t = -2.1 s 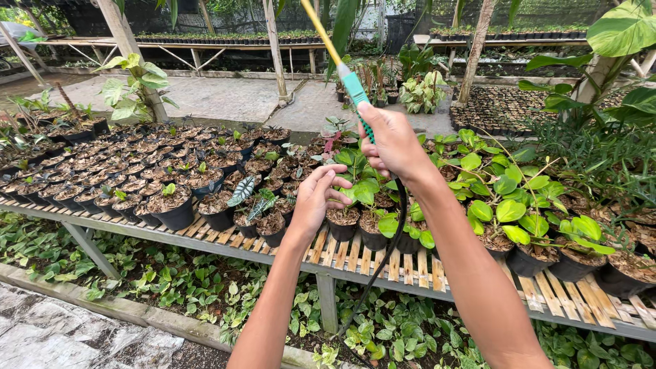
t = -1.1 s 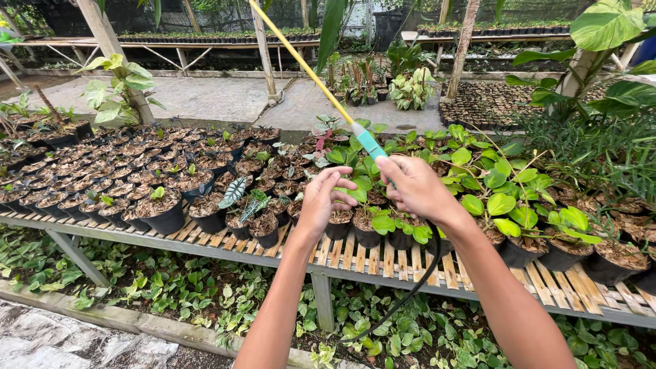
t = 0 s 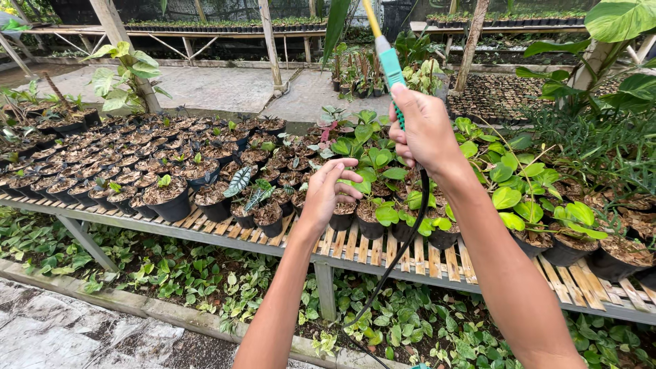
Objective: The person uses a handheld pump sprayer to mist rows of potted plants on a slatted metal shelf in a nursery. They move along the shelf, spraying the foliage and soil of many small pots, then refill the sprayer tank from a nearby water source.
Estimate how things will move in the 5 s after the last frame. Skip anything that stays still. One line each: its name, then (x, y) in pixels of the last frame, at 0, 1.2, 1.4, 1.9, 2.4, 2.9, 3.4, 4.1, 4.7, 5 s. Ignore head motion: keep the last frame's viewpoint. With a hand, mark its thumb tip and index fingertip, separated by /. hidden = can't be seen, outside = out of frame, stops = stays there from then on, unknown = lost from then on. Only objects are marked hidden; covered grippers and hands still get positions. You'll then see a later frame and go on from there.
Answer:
yellow spray wand with green grip: (390, 62) (412, 21) (416, 22) (417, 5) (420, 10) (424, 8) (423, 11) (420, 138) (394, 194) (415, 181)
left hand: (340, 164)/(355, 162) (339, 166)/(354, 163) (339, 166)/(354, 163) (341, 165)/(355, 162) (344, 167)/(358, 164) (347, 166)/(362, 164) (344, 168)/(359, 165) (338, 173)/(353, 169) (343, 185)/(358, 183) (345, 192)/(358, 190)
right hand: (400, 85)/(396, 118) (416, 14)/(408, 56) (419, 5)/(410, 48) outside/(412, 33) outside/(413, 36) outside/(415, 37) (431, 4)/(418, 48) (444, 207)/(428, 228) (427, 269)/(419, 288) (443, 253)/(433, 273)

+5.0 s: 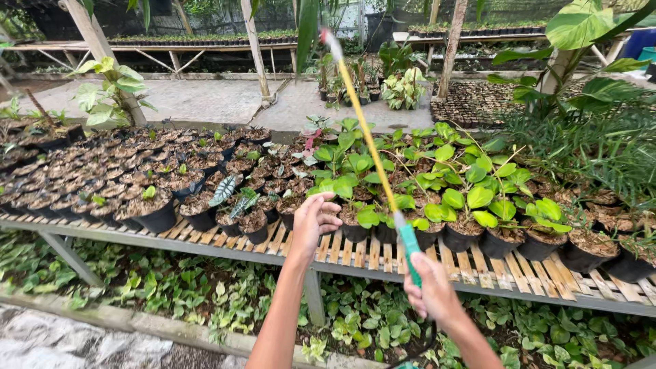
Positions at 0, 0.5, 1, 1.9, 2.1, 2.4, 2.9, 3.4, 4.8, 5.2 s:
yellow spray wand with green grip: (386, 187) (404, 170) (391, 162) (427, 132) (421, 137) (430, 136) (443, 127) (465, 129) (286, 128) (283, 133)
left hand: (319, 199)/(333, 196) (345, 212)/(358, 208) (322, 225)/(333, 219) (278, 212)/(294, 211) (279, 209)/(294, 207) (300, 202)/(315, 201) (331, 186)/(344, 186) (355, 192)/(368, 194) (240, 182)/(254, 184) (238, 179)/(253, 181)
right hand: (415, 256)/(407, 276) (427, 241)/(422, 249) (393, 221)/(390, 227) (438, 163)/(410, 182) (437, 168)/(411, 188) (443, 171)/(417, 192) (449, 162)/(425, 183) (468, 175)/(441, 192) (268, 170)/(275, 179) (271, 179)/(277, 188)

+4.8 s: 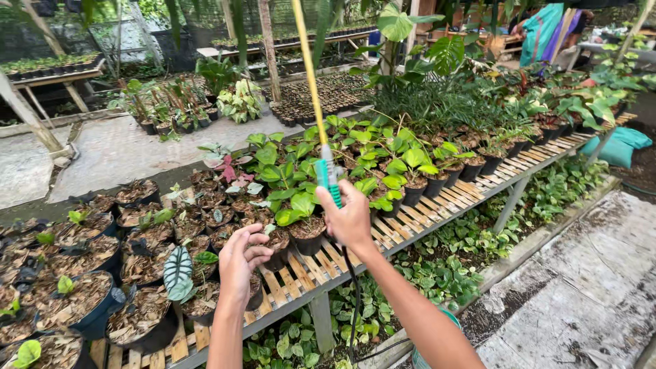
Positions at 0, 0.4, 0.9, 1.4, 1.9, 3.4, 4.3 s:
yellow spray wand with green grip: (323, 135) (303, 146) (294, 121) (288, 88) (293, 88) (300, 109) (303, 109)
left hand: (245, 231)/(260, 226) (244, 228)/(261, 222) (232, 236)/(249, 230) (235, 223)/(249, 216) (261, 215)/(274, 209) (259, 232)/(273, 226) (260, 233)/(274, 227)
right hand: (318, 190)/(324, 198) (309, 202)/(315, 210) (313, 161)/(314, 178) (300, 128)/(304, 145) (302, 130)/(308, 145) (308, 135)/(313, 152) (312, 134)/(314, 153)

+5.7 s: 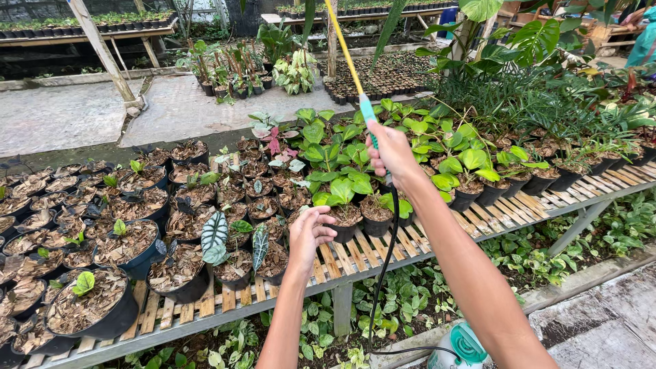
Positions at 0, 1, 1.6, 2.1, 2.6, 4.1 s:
yellow spray wand with green grip: (363, 96) (373, 90) (348, 135) (464, 69) (501, 44) (561, 43)
left hand: (315, 212)/(329, 209) (317, 218)/(331, 214) (325, 225)/(339, 221) (319, 237)/(335, 233) (307, 229)/(323, 225) (322, 236)/(338, 233)
right hand: (370, 122)/(370, 144) (378, 117)/(377, 139) (366, 163)/(368, 184) (474, 65)/(447, 106) (521, 34)/(482, 84) (581, 36)/(535, 79)

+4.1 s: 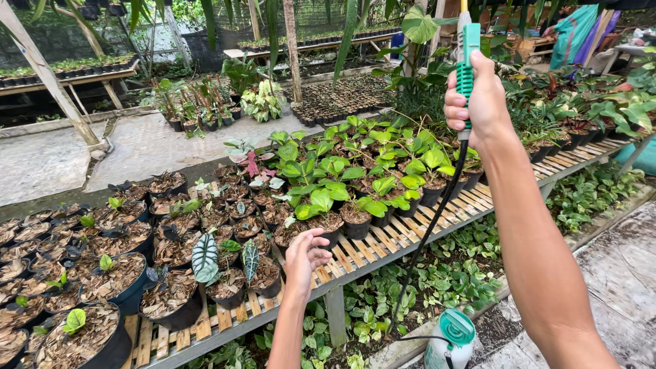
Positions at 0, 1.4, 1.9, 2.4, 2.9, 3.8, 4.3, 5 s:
yellow spray wand with green grip: (466, 56) (348, 289) (357, 271) (340, 249) (357, 235) (341, 245) (325, 245) outside
left hand: (308, 236)/(322, 232) (362, 329)/(373, 326) (378, 305)/(388, 312) (369, 282)/(378, 283) (378, 272)/(388, 276) (369, 285)/(375, 291) (355, 277)/(359, 279) outside
right hand: (478, 50)/(455, 83) (378, 349)/(365, 360) (387, 317)/(379, 332) (375, 293)/(373, 310) (384, 291)/(379, 296) (371, 311)/(364, 310) (362, 302)/(359, 304) (433, 363)/(426, 368)

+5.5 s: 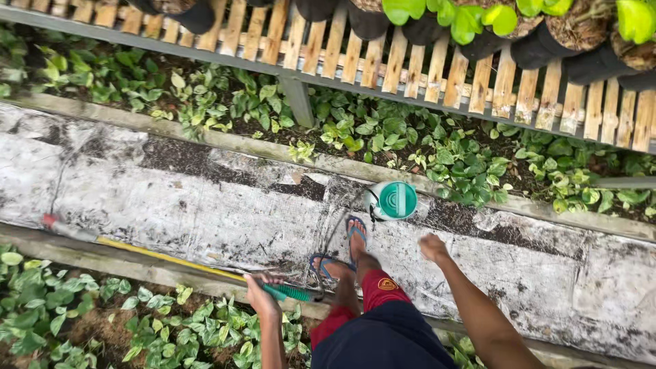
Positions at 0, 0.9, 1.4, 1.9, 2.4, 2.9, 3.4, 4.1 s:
yellow spray wand with green grip: (195, 265) (247, 266) (253, 260) (284, 201) (317, 197) stops
left hand: (242, 274)/(265, 278) (303, 270)/(319, 274) (307, 266)/(320, 271) (330, 227)/(339, 233) (355, 228)/(361, 235) (355, 236)/(360, 245) (352, 247)/(355, 260) (351, 244)/(354, 259)
right hand: (411, 233)/(414, 242) (389, 194)/(393, 200) (416, 203)/(415, 206) (402, 197)/(410, 205) (401, 200)/(407, 208) (394, 197)/(398, 202) (394, 210)/(397, 215) (396, 212)/(399, 216)

